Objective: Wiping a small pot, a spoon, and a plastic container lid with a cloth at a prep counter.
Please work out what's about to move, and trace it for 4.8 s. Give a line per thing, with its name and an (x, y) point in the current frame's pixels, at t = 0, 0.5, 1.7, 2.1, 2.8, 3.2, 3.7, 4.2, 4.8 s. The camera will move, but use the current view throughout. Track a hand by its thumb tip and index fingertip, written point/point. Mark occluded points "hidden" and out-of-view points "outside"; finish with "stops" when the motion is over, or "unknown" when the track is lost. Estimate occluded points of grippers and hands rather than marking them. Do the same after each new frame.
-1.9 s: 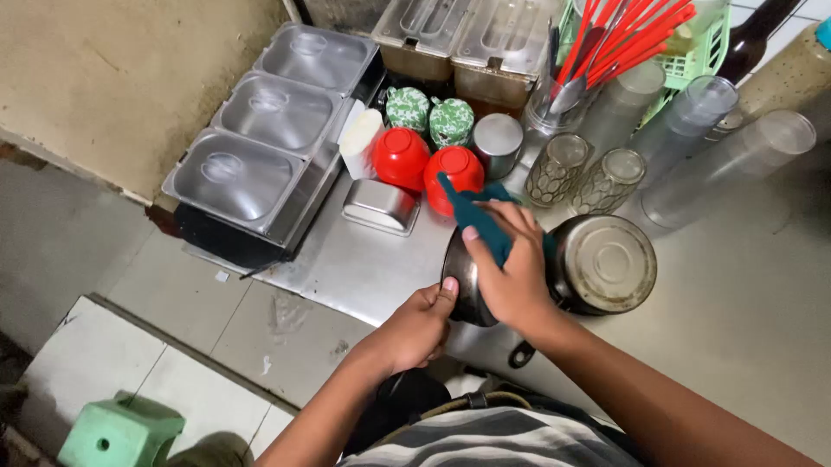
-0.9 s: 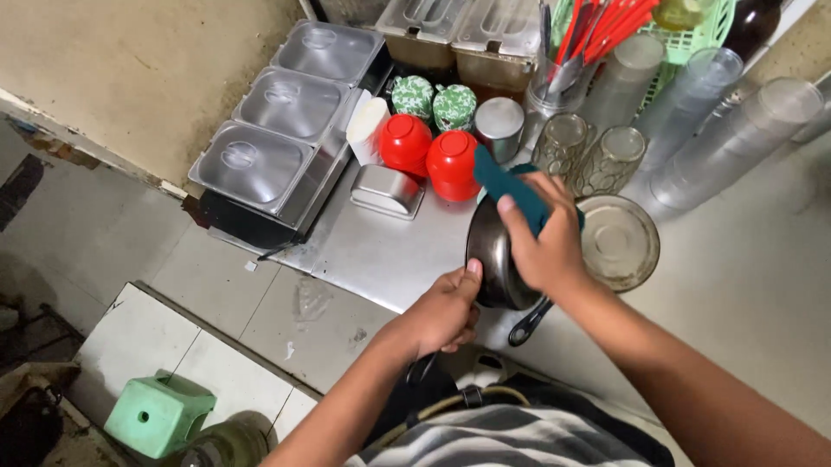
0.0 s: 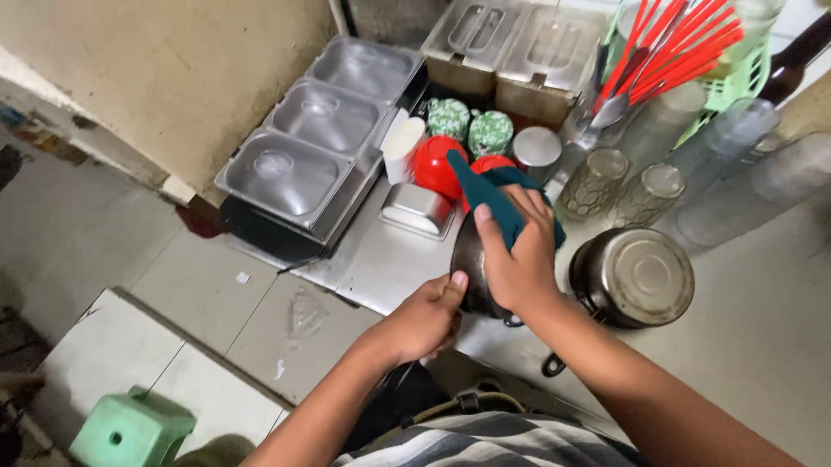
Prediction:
small steel pot with scorched base and black handle: (478, 266) (455, 226) (515, 168) (543, 179) (583, 236) (575, 207) (681, 302) (653, 248) (664, 247)
nested small steel pots with black handles: (639, 276) (639, 276) (639, 276) (639, 276) (639, 276) (639, 276) (639, 276) (636, 284) (633, 293)
dark teal cloth: (500, 205) (499, 189) (541, 233) (578, 207) (582, 270) (635, 334) (719, 426) (678, 341) (710, 324)
left hand: (466, 275)/(463, 311) (437, 246)/(434, 278) (482, 200)/(488, 233) (505, 206)/(515, 243) (556, 267)/(533, 275) (510, 226)/(510, 281) (606, 268)/(572, 311) (619, 239)/(570, 240) (635, 227)/(570, 231)
right hand: (481, 211)/(488, 204) (485, 178)/(490, 176) (584, 167)/(574, 170) (572, 194)/(561, 230) (628, 187)/(599, 200) (666, 278)/(636, 278) (787, 344)/(734, 335) (679, 278)/(696, 265) (710, 258)/(693, 271)

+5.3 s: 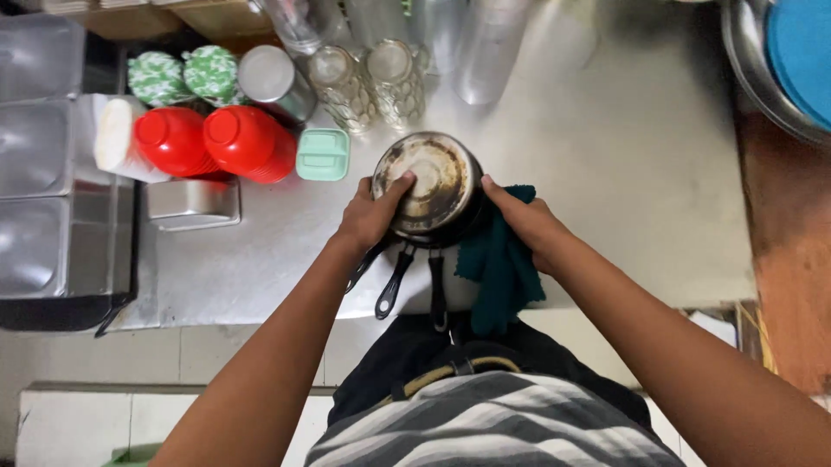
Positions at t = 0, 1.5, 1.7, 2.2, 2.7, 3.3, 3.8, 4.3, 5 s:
small steel pot with scorched base and black handle: (427, 185) (550, 7) (546, 3) (544, 14) (544, 14) (544, 14) (544, 14) (544, 14) hidden
nested small steel pots with black handles: (436, 233) hidden hidden (545, 64) (545, 64) (545, 64) (545, 64) hidden hidden
dark teal cloth: (501, 263) (538, 113) (518, 116) (558, 173) (429, 228) (364, 244) (378, 253) (374, 217) (374, 217)
left hand: (410, 175)/(378, 185) (537, 154)/(502, 111) (512, 157)/(498, 113) (489, 161)/(475, 168) (383, 198)/(381, 205) (299, 238)/(314, 231) (306, 289)/(307, 311) (155, 198)/(227, 173) (136, 319)/(171, 328)
right hand: (486, 179)/(492, 212) (577, 14)/(580, 33) (573, 12)/(572, 40) (594, 104)/(600, 105) (429, 200)/(421, 203) (343, 204)/(343, 205) (385, 280)/(409, 302) (217, 193)/(210, 206) (229, 243)/(256, 264)

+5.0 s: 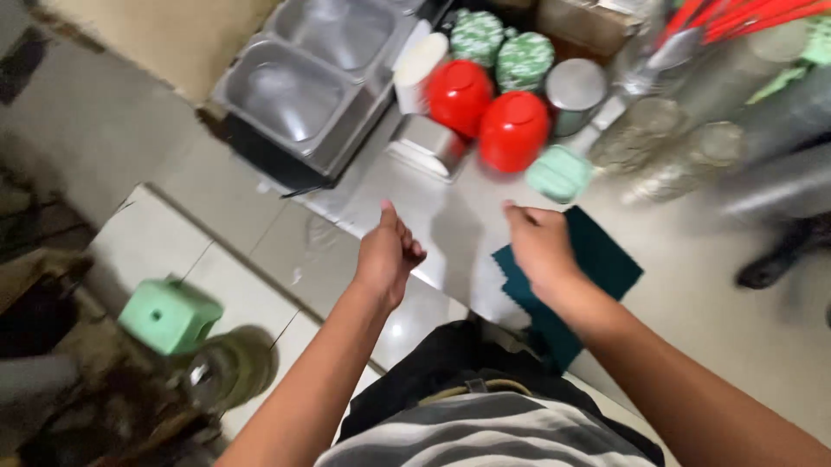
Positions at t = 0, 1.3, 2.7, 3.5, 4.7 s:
clear plastic container lid: (282, 95) (254, 50) (335, 85) (413, 68) (641, 348)
steel ladle-like spoon: hidden hidden (308, 126) (326, 117) (476, 223)
left hand: (388, 207)/(404, 234) (217, 73)/(247, 94) (302, 97)/(262, 79) (313, 112)/(323, 114) (473, 225)/(476, 239)
right hand: (507, 206)/(510, 237) (266, 36)/(283, 37) (420, 93)/(415, 100) (477, 111)/(433, 135) (645, 273)/(633, 304)

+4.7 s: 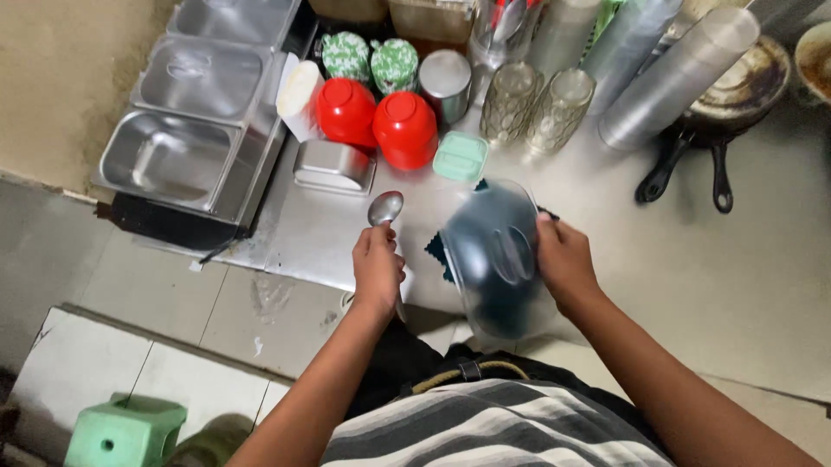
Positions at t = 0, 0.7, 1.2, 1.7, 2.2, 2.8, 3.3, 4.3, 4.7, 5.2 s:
dark teal cloth: (483, 266) (483, 266) (487, 252) (518, 201) (457, 209) (499, 231) (524, 239) (483, 212) (469, 260) (464, 254)
clear plastic container lid: (500, 259) (579, 239) (575, 249) stops
steel ladle-like spoon: (384, 223) (404, 257) (395, 252) (382, 247) (411, 208) (451, 152) (492, 225) (470, 247) (459, 220) (458, 215)
left hand: (382, 226)/(390, 238) (407, 260)/(417, 276) (398, 274)/(401, 261) (388, 263)/(396, 257) (444, 234)/(446, 237) (421, 161)/(439, 170) (469, 226)/(462, 228) (453, 253)/(442, 291) (440, 247)/(438, 285) (448, 255)/(452, 270)
right hand: (538, 210)/(543, 242) (621, 205)/(629, 212) (485, 305)/(469, 237) (528, 196)/(525, 179) (466, 272)/(446, 207) (519, 206)/(503, 205) (502, 183)/(492, 199) (481, 234)/(476, 202) (484, 189)/(471, 194) (453, 225)/(450, 226)

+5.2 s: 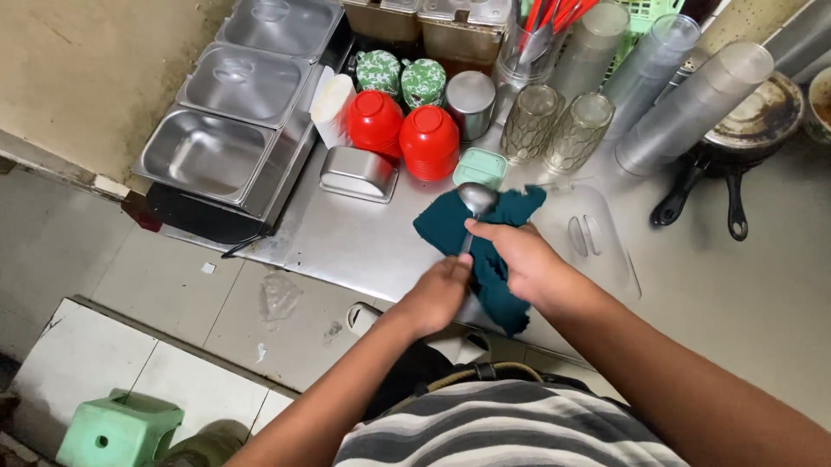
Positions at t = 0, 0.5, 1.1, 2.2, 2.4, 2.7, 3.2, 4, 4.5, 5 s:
dark teal cloth: (478, 246) (463, 239) (505, 165) (420, 226) (463, 196) (482, 186) (453, 202) (462, 221) (439, 195) (423, 230)
steel ladle-like spoon: (473, 214) (454, 213) (432, 212) (473, 180) (423, 218) (434, 213) (449, 211) (465, 248) (483, 235) (498, 223)
left hand: (460, 251)/(463, 269) (439, 194)/(439, 196) (401, 208)/(406, 231) (390, 215)/(400, 231) (385, 213)/(400, 234) (390, 221)/(401, 243) (415, 219)/(427, 237) (425, 200)/(419, 220) (405, 207)/(412, 223) (410, 211)/(426, 209)
right hand: (468, 223)/(464, 224) (445, 224)/(456, 218) (500, 215)/(514, 186) (460, 253)/(425, 215) (486, 224)/(466, 174) (483, 217)/(459, 174) (453, 178)/(448, 188) (458, 246)/(452, 232) (467, 242)/(471, 210) (454, 257)/(439, 204)

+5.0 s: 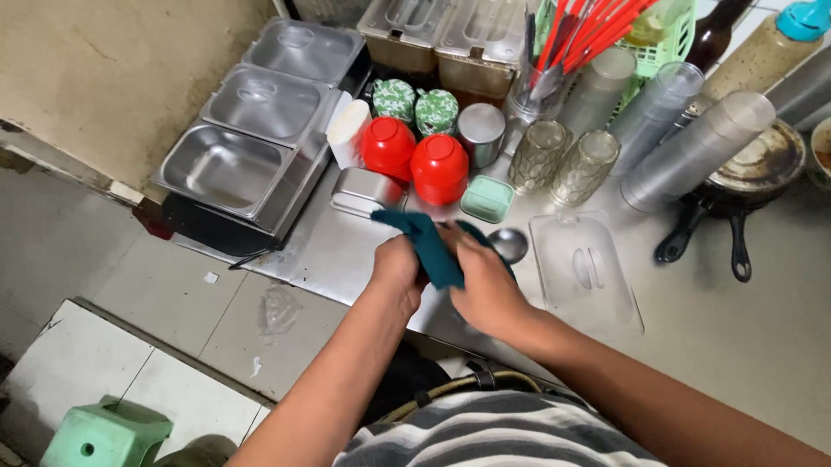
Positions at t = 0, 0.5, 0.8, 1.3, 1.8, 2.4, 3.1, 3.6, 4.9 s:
dark teal cloth: (431, 246) (422, 233) (435, 241) (407, 259) (456, 237) (453, 230) (395, 215) (398, 228) (384, 242)
steel ladle-like spoon: (504, 244) (483, 234) (480, 214) (488, 239) (423, 262) (425, 299) (385, 304) (325, 282) hidden
left hand: (419, 227)/(434, 227) (407, 248)/(427, 243) (400, 239)/(420, 240) (398, 249)/(420, 242) (410, 251)/(413, 258) (432, 262)/(441, 275) (408, 232)/(418, 237) (364, 216)/(368, 218) (386, 255)/(381, 257)
right hand: (460, 274)/(448, 221) (451, 268)/(440, 253) (462, 271)/(442, 232) (441, 286)/(414, 245) (489, 259)/(469, 229) (461, 244)/(453, 235) (435, 260)/(404, 215) (397, 217)/(380, 200) (392, 259)/(399, 239)

